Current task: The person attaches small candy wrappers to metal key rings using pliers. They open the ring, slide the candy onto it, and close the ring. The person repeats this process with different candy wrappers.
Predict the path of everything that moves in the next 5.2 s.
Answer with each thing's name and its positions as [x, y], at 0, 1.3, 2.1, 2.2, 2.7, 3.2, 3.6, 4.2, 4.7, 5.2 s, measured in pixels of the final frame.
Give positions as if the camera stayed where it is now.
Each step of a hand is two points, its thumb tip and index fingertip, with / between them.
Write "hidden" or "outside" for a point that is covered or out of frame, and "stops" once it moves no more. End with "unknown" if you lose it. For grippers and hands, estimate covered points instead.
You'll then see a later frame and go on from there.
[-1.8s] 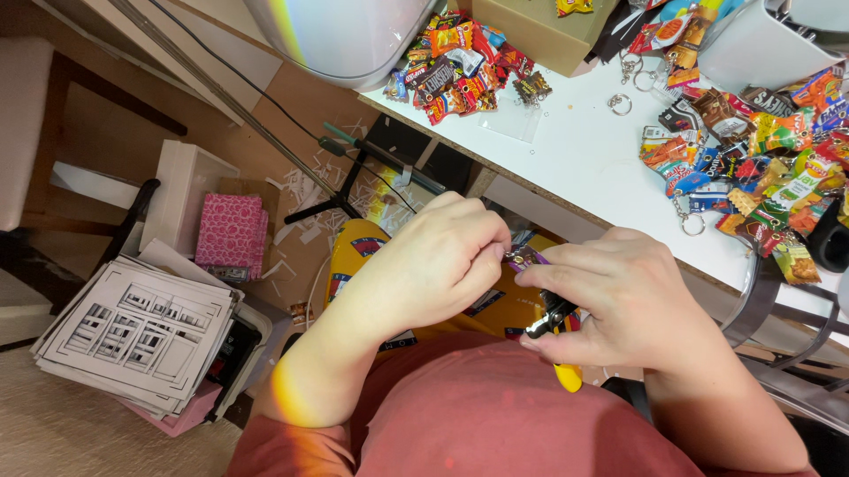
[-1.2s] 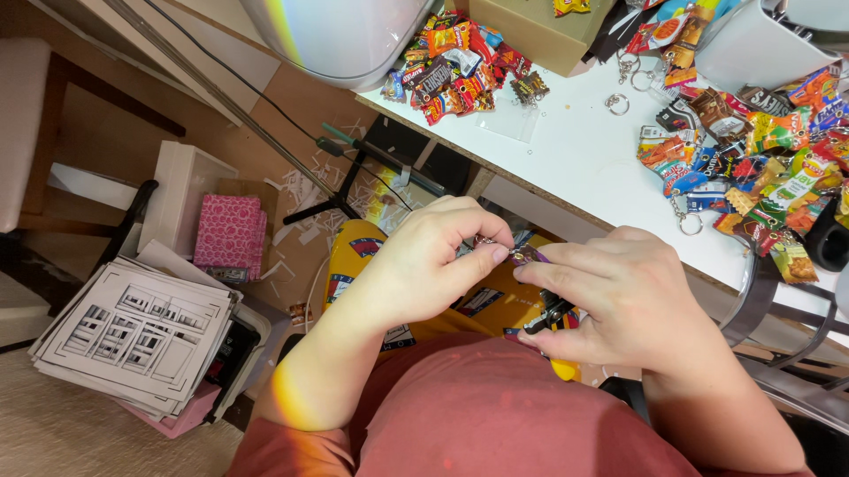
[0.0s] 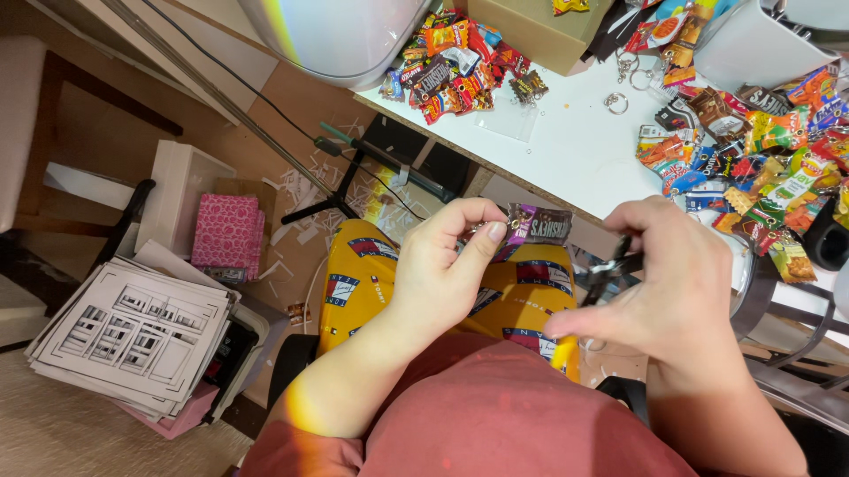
brown Hershey's wrapper keychain: [536, 225] [539, 257] [547, 253] [547, 252] [546, 250] [548, 252] [547, 250] [548, 256] stops
black pliers with yellow handles: [590, 294] [557, 277] [558, 276] [557, 277] [556, 274] [555, 275] stops
left hand: [497, 227]/[502, 221] [519, 261]/[524, 254] [522, 258]/[532, 250] [521, 255]/[532, 247] [519, 248]/[529, 240] [520, 250]/[530, 243] [521, 251]/[530, 246] [523, 259]/[530, 258] stops
right hand: [551, 322]/[612, 223] [540, 271]/[571, 269] [542, 267]/[563, 249] [540, 269]/[564, 250] [536, 255]/[576, 258] [536, 255]/[593, 270] [535, 261]/[588, 269] [537, 263]/[593, 278] [541, 271]/[593, 281] [543, 272]/[578, 280]

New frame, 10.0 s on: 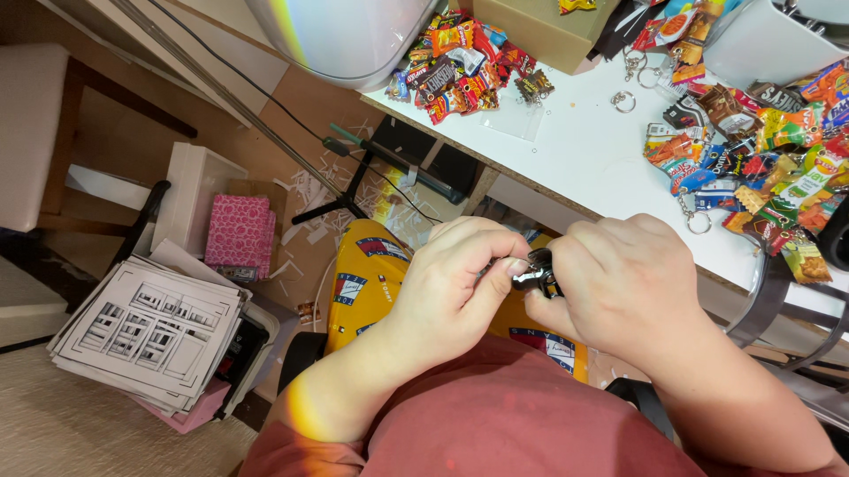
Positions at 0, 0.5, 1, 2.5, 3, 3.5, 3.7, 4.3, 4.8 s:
brown Hershey's wrapper keychain: [537, 257] [536, 262] [536, 262] [535, 232] [527, 238] [529, 242] [524, 225] [542, 241] [537, 266]
black pliers with yellow handles: [545, 280] [545, 281] [543, 284] [550, 285] [544, 300] [529, 302] [540, 301] [564, 324] [554, 333]
left hand: [514, 257]/[521, 260] [514, 262]/[522, 262] [514, 262]/[521, 262] [504, 243]/[510, 230] [498, 242]/[504, 250] [505, 247]/[508, 248] [490, 237]/[497, 225] [477, 239]/[501, 213] [510, 262]/[503, 212]
right hand: [535, 269]/[582, 278] [537, 277]/[576, 278] [540, 281]/[577, 281] [570, 235]/[555, 206] [537, 243]/[541, 211] [541, 242]/[539, 225] [550, 243]/[549, 206] [537, 256]/[550, 218] [517, 279]/[532, 258]

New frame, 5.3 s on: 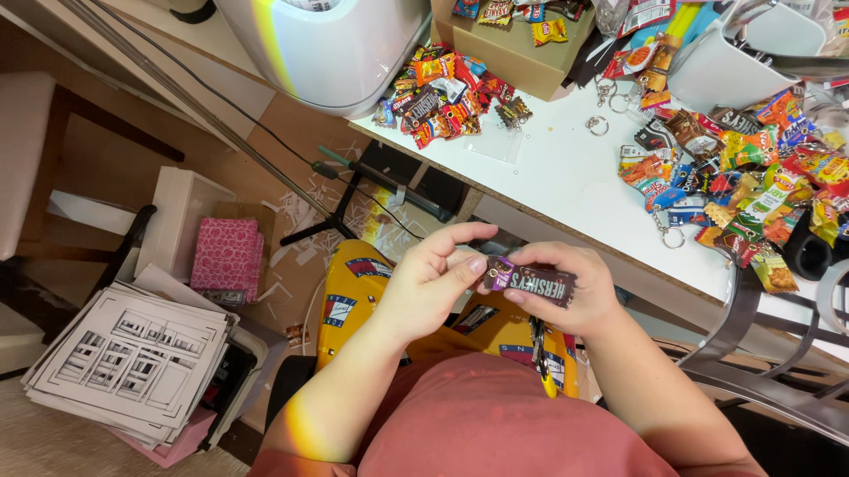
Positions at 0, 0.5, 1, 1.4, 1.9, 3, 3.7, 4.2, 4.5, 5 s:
brown Hershey's wrapper keychain: [527, 281] [525, 279] [530, 265] [591, 237] [735, 149] [644, 120] stops
black pliers with yellow handles: [539, 344] [569, 351] [606, 327] [686, 327] [754, 224] [598, 203] [584, 147] [564, 166] stops
metal key ring with chain: [597, 126] [597, 126] [597, 126] [597, 126] [597, 126] [597, 126] [597, 126] [597, 121] [577, 142] [535, 186]
left hand: [485, 263]/[493, 231] [488, 268]/[488, 227] [494, 261]/[495, 227] [508, 259]/[517, 247] [508, 258]/[513, 257] [518, 251]/[524, 275] [500, 276]/[503, 263] [495, 275]/[498, 262] [493, 269]/[496, 255] [507, 202]/[527, 191]
right hand: [510, 290]/[514, 260] [521, 298]/[529, 269] [541, 277]/[552, 250] [603, 255]/[610, 223] [737, 169]/[795, 124] [545, 263]/[519, 247] [555, 192]/[578, 157] [605, 132]/[610, 119] [606, 121]/[610, 124] [545, 185]/[535, 183]

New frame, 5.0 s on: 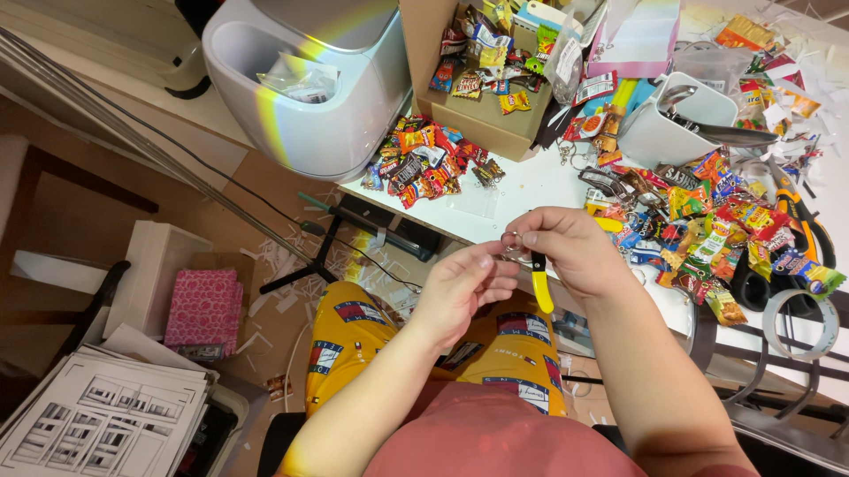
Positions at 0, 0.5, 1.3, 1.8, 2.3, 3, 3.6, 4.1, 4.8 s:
metal key ring with chain: [513, 244] [521, 253] [515, 266] [511, 272] [518, 231] [528, 181] [521, 205] [515, 220] [521, 233]
left hand: [489, 258]/[506, 246] [492, 261]/[505, 262] [501, 278]/[502, 269] [496, 272]/[490, 236] [513, 253]/[497, 215] [478, 190]/[479, 184] [486, 185]/[493, 176] [501, 206]/[510, 205] [491, 213]/[493, 207]
right hand: [522, 242]/[513, 240] [536, 253]/[527, 252] [527, 265]/[519, 263] [508, 278]/[501, 261] [510, 195]/[508, 190] [537, 185]/[534, 179] [526, 203]/[525, 195] [516, 215]/[515, 211] [528, 227]/[528, 216]

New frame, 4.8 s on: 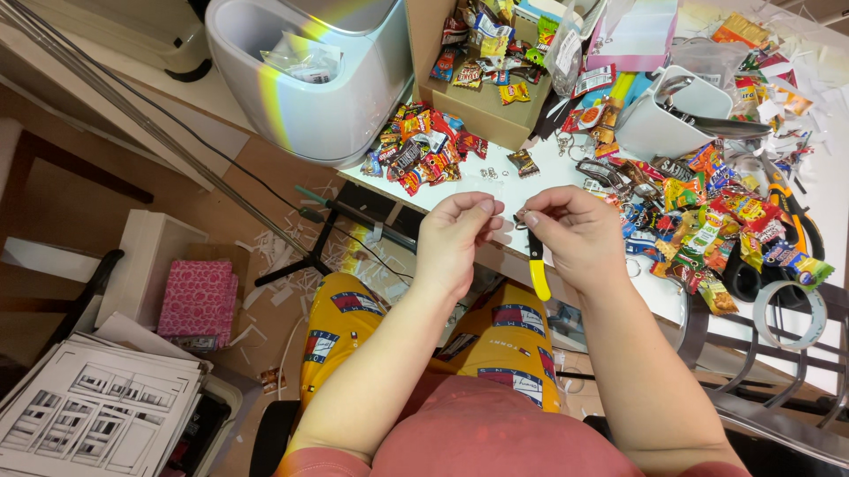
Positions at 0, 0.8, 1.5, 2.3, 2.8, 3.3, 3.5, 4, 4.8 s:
metal key ring with chain: [520, 220] [509, 241] [550, 217] [537, 212] [549, 199] [555, 207] [554, 211] [524, 227] [507, 236]
tiny metal jump ring: hidden hidden hidden hidden [509, 206] [512, 211] [513, 213] [516, 219] [502, 232]
left hand: [490, 201]/[492, 196] [503, 234]/[496, 228] [488, 173]/[488, 170] [489, 163]/[488, 157] [494, 177]/[497, 169] [508, 208]/[507, 201] [510, 199]/[507, 199] [505, 211]/[506, 218] [496, 223]/[490, 213]
right hand: [527, 215]/[527, 204] [512, 241]/[516, 235] [554, 212]/[561, 202] [544, 204]/[549, 193] [552, 188]/[557, 178] [557, 203]/[563, 194] [556, 207]/[562, 197] [529, 227]/[534, 220] [512, 239]/[515, 234]

